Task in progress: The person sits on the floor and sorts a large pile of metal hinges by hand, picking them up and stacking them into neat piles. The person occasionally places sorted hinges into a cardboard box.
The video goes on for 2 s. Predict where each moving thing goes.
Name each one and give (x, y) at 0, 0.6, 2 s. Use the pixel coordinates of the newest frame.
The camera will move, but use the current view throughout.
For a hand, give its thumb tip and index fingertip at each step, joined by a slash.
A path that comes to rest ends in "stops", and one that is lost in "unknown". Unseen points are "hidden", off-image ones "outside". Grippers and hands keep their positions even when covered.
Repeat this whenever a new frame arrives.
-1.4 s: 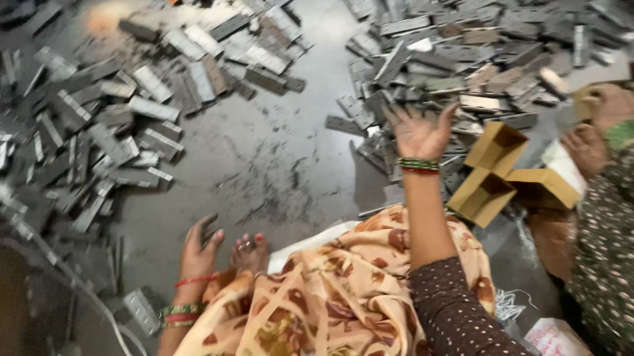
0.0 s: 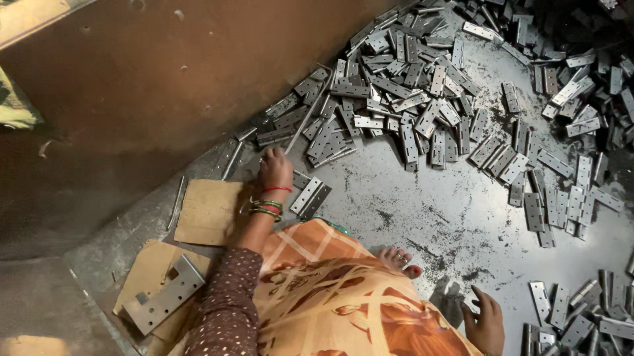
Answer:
long bent metal rod: (302, 124) (242, 165) (247, 178)
dark metal hinge: (310, 198) (310, 198) (362, 205)
left hand: (284, 157)/(280, 152) (243, 190)/(240, 179) (362, 221)/(354, 202)
right hand: (463, 304)/(474, 284) (484, 298)/(503, 283) (366, 209)/(363, 198)

